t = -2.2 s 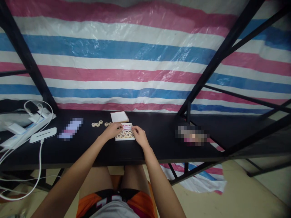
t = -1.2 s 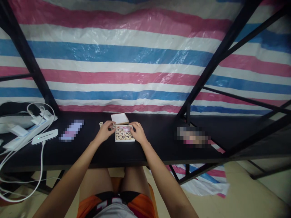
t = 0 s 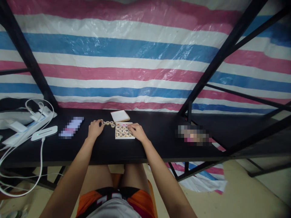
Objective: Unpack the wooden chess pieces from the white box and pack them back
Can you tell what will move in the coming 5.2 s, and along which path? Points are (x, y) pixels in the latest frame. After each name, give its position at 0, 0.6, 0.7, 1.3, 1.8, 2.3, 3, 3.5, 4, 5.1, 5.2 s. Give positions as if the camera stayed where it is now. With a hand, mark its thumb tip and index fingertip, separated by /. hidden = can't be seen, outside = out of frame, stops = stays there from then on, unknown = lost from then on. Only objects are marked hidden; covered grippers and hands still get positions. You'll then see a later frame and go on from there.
round wooden chess piece: (103, 123) (103, 123) (105, 122) (121, 129) hidden hidden hidden hidden hidden hidden hidden
round wooden chess piece: (101, 121) (101, 121) (101, 121) (101, 121) (101, 121) (102, 122) (116, 124) (118, 126) (118, 126) hidden hidden
left hand: (103, 124)/(103, 122) (104, 125)/(105, 124) (107, 124)/(107, 122) (123, 131)/(123, 127) (102, 125)/(102, 121) (103, 125)/(102, 123) (118, 125)/(119, 125) (120, 127)/(121, 127) stops
right hand: (129, 126)/(126, 130) (131, 124)/(129, 128) (131, 124)/(129, 127) (124, 130)/(120, 128) (132, 126)/(131, 127) (133, 127)/(131, 129) (134, 122)/(132, 127) stops

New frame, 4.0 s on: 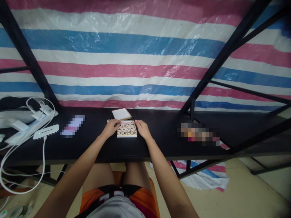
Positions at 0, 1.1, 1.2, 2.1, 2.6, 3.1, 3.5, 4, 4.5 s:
left hand: (120, 124)/(122, 124) (120, 124)/(122, 124) (120, 125)/(122, 124) (122, 125)/(123, 123) (122, 126)/(122, 124) (126, 130)/(127, 127) (126, 130)/(127, 125) (127, 130)/(129, 127) (129, 133)/(131, 125)
right hand: (136, 120)/(134, 125) (136, 120)/(134, 125) (136, 121)/(134, 125) (128, 127)/(126, 126) (128, 127)/(126, 128) (131, 124)/(127, 126) (131, 124)/(126, 125) (135, 122)/(129, 124) (133, 123)/(128, 125)

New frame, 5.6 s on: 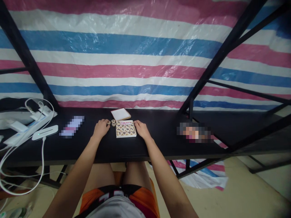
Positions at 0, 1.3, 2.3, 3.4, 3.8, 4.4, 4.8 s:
round wooden chess piece: (109, 122) (122, 124) hidden hidden hidden hidden hidden
round wooden chess piece: (113, 121) hidden hidden (112, 122) (122, 124) hidden hidden
left hand: (109, 124)/(109, 123) (124, 125)/(125, 125) (116, 120)/(118, 121) (112, 125)/(112, 123) (124, 128)/(123, 125) (112, 124)/(115, 120) (112, 125)/(114, 123)
right hand: (136, 122)/(133, 124) (134, 122)/(132, 126) (135, 122)/(132, 125) (134, 123)/(132, 123) (125, 128)/(120, 124) (131, 123)/(130, 123) (129, 124)/(126, 126)

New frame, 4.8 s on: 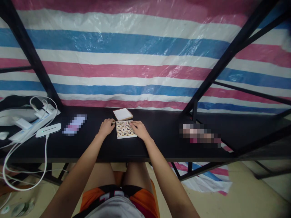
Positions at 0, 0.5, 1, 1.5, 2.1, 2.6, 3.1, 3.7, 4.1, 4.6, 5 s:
printed box lid with white interior: (123, 114) (123, 114) (123, 114) (123, 114) (123, 114) (123, 114) (123, 114) (123, 114) (123, 114) (123, 114) (116, 114)
round wooden chess piece: (113, 123) (118, 121) (125, 124) hidden hidden hidden hidden hidden hidden hidden hidden
left hand: (114, 124)/(115, 122) (120, 122)/(120, 121) (125, 126)/(126, 125) (117, 122)/(117, 122) (118, 123)/(119, 123) (119, 123)/(119, 122) (119, 123)/(119, 123) (119, 123)/(119, 123) (119, 123)/(119, 123) (119, 118)/(118, 120) (108, 117)/(109, 116)
right hand: (131, 124)/(128, 126) (132, 123)/(129, 121) (127, 127)/(124, 124) (134, 123)/(135, 122) (133, 123)/(131, 124) (131, 124)/(128, 125) (131, 123)/(128, 124) (130, 124)/(127, 124) (131, 123)/(127, 124) (135, 121)/(131, 122) (135, 121)/(132, 124)

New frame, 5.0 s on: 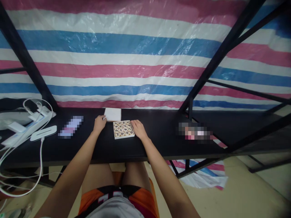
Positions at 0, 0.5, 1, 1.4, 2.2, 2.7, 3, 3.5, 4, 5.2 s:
white chess box tray: (124, 130) (124, 130) (124, 130) (124, 130) (124, 129) (121, 122) stops
printed box lid with white interior: (113, 114) (117, 113) (124, 121) (123, 126) (123, 126) (121, 119) (121, 117) (122, 123) (121, 123) (122, 118)
left hand: (105, 118)/(106, 116) (113, 119)/(108, 111) (113, 124)/(116, 119) (114, 122)/(117, 122) (118, 124)/(117, 118) (115, 120)/(114, 121) (118, 123)/(116, 117) (112, 122)/(114, 119) (112, 122)/(114, 119) (118, 117)/(118, 119)
right hand: (132, 121)/(129, 124) (132, 121)/(130, 121) (138, 119)/(133, 117) (134, 121)/(132, 123) (130, 122)/(131, 124) (125, 121)/(127, 117) (125, 122)/(126, 117) (128, 123)/(126, 118) (128, 123)/(125, 117) (128, 118)/(131, 112)

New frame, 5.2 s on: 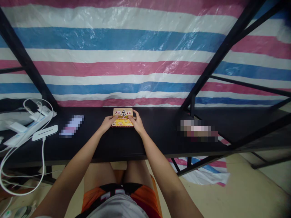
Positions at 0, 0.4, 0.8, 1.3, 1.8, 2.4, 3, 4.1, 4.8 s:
white chess box tray: (123, 119) (123, 118) (122, 114) (122, 117) (123, 116) (123, 115) (118, 110) (124, 119) (127, 116)
printed box lid with white interior: (123, 117) (123, 116) (121, 112) (131, 116) (133, 115) (132, 114) (108, 111) (124, 118) (127, 115)
left hand: (119, 116)/(119, 118) (119, 117)/(119, 117) (123, 121)/(120, 115) (116, 118)/(114, 112) (118, 120)/(116, 120) (121, 120)/(119, 116) (117, 116)/(114, 113) (118, 119)/(116, 114) (118, 116)/(119, 114)
right hand: (129, 117)/(132, 110) (129, 116)/(132, 110) (122, 120)/(124, 111) (126, 118)/(126, 117) (129, 116)/(129, 113) (128, 116)/(130, 113) (125, 118)/(125, 113) (128, 116)/(129, 115) (132, 113)/(131, 113)

